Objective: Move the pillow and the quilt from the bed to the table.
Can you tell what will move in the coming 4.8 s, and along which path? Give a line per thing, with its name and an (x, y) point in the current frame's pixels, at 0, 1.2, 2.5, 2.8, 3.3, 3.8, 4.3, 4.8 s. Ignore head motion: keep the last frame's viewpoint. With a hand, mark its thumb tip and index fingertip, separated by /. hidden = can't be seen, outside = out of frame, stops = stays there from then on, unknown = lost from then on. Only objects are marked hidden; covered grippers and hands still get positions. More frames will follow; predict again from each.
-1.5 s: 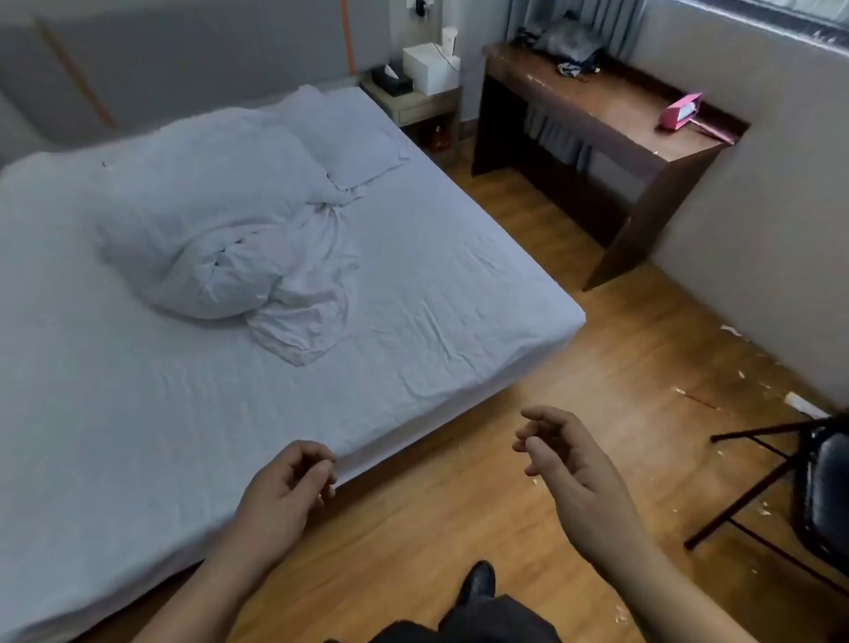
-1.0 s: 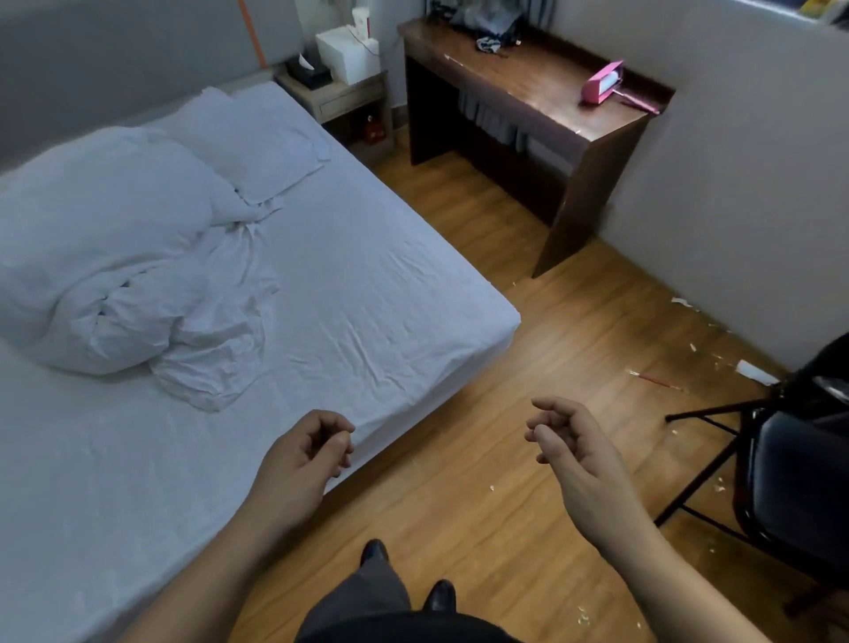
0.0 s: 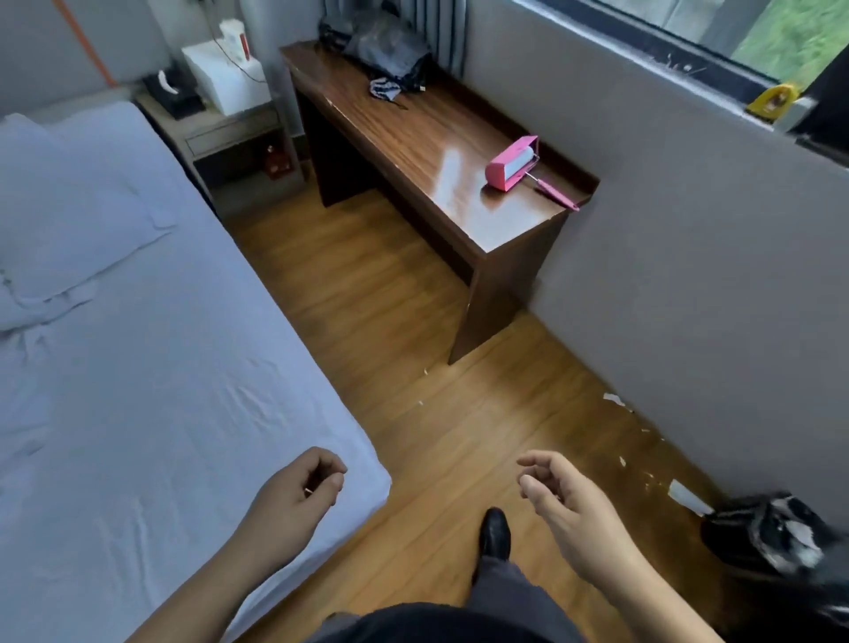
white quilt: (20, 384) (20, 384) (20, 384) (20, 384) (20, 384) outside outside outside
left hand: (336, 477)/(346, 477) (255, 160)/(260, 151) (9, 109)/(4, 102) outside outside outside outside outside
right hand: (525, 477)/(515, 464) (337, 116)/(329, 114) outside outside outside outside outside outside

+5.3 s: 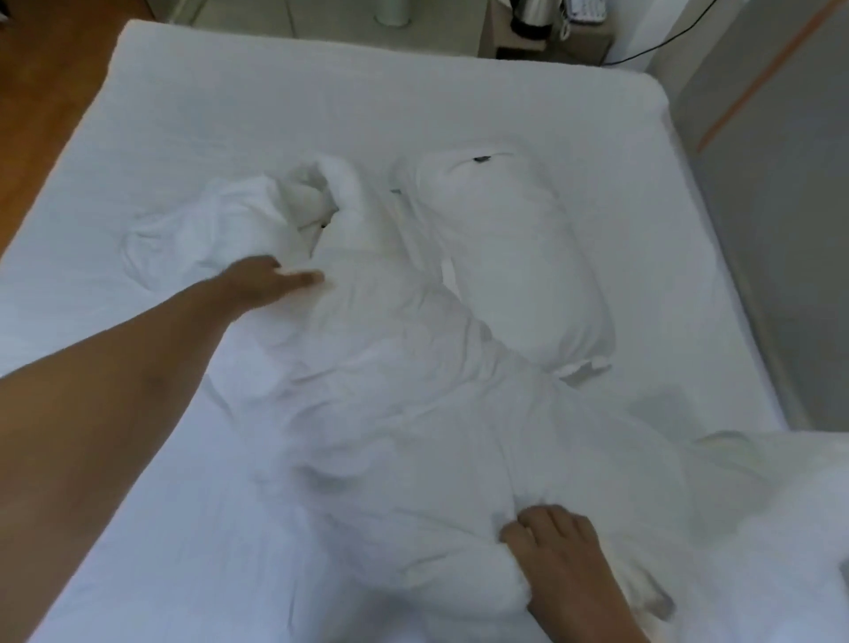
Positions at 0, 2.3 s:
white quilt: (424, 411) (359, 416)
left hand: (328, 272)/(284, 269) (332, 407)/(338, 417)
right hand: (525, 586)/(508, 543) (433, 432)/(428, 443)

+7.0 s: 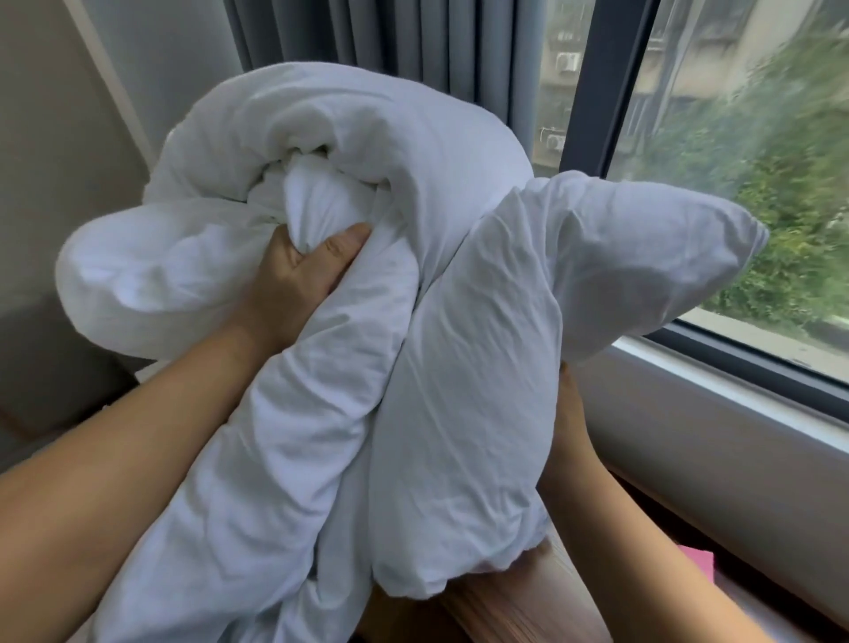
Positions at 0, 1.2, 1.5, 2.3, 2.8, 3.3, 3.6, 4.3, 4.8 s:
white quilt: hidden (385, 304) (381, 304) (323, 394) stops

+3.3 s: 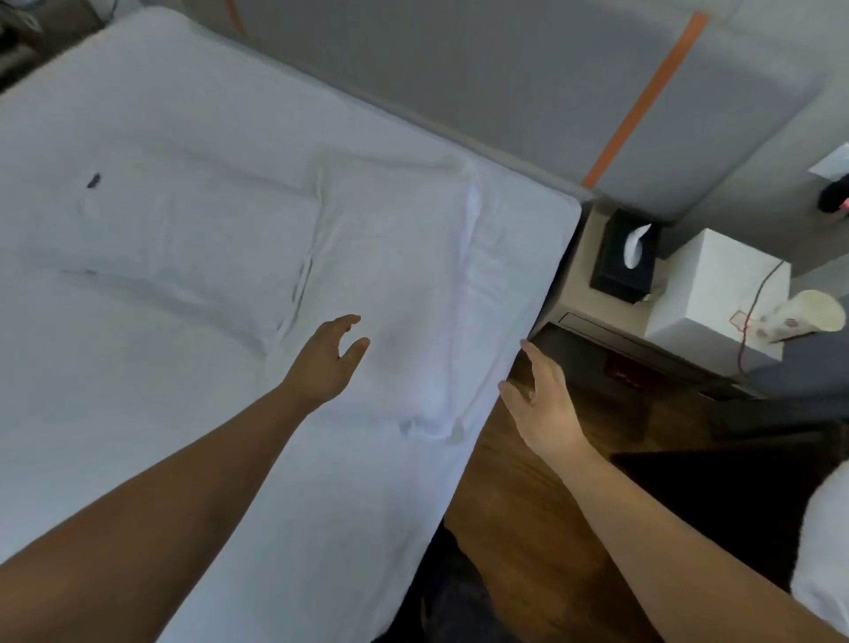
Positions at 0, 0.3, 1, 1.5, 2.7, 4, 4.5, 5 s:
plain white pillow: (385, 292) (385, 292) (399, 277) (446, 364) hidden hidden hidden hidden
left hand: (365, 339)/(359, 319) (338, 293)/(332, 284) (359, 255)/(344, 256) (394, 282)/(380, 270) unknown
right hand: (501, 380)/(524, 339) (452, 309)/(467, 286) (426, 275)/(448, 262) (513, 325)/(530, 313) unknown

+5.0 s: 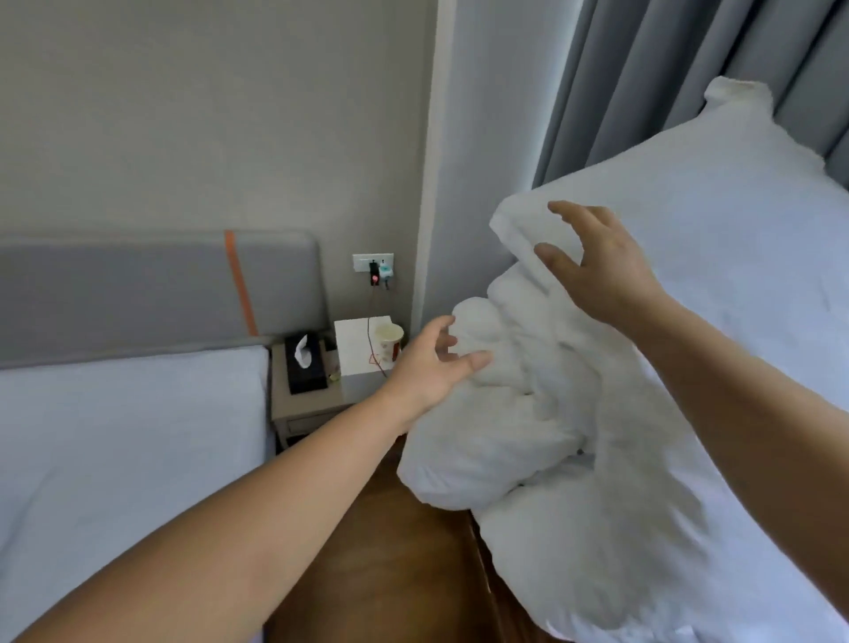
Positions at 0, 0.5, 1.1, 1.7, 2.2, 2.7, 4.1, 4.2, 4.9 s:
white pillow with dark tag: outside outside outside outside outside outside (10, 455) (55, 418) (803, 226)
left hand: (492, 350)/(454, 312) (87, 467)/(76, 439) outside outside outside outside outside outside outside/(606, 30)
right hand: (542, 244)/(555, 205) (204, 363)/(210, 325) outside outside outside outside (54, 346)/(62, 363) (110, 299)/(129, 317) outside

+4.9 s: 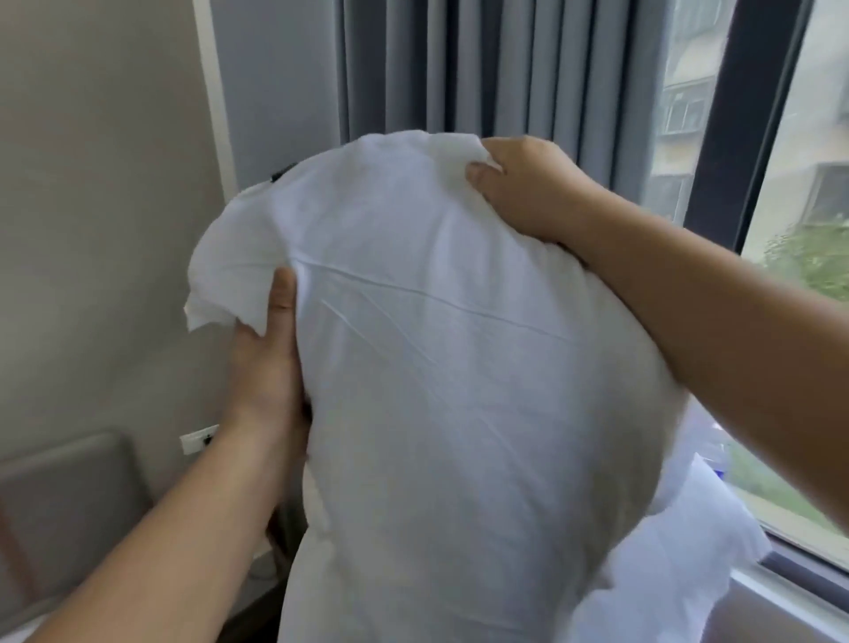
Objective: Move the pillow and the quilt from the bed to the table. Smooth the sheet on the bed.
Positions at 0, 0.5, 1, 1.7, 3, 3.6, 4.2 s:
white pillow with dark tag: (451, 384) (559, 376) (552, 383) (421, 323) hidden hidden hidden
left hand: (289, 266)/(292, 276) (489, 328)/(446, 342) (478, 341)/(415, 347) (328, 465)/(310, 450) outside outside outside
right hand: (473, 162)/(479, 180) (575, 252)/(579, 238) (543, 247)/(561, 211) (350, 380)/(348, 337) (1, 638)/outside outside outside

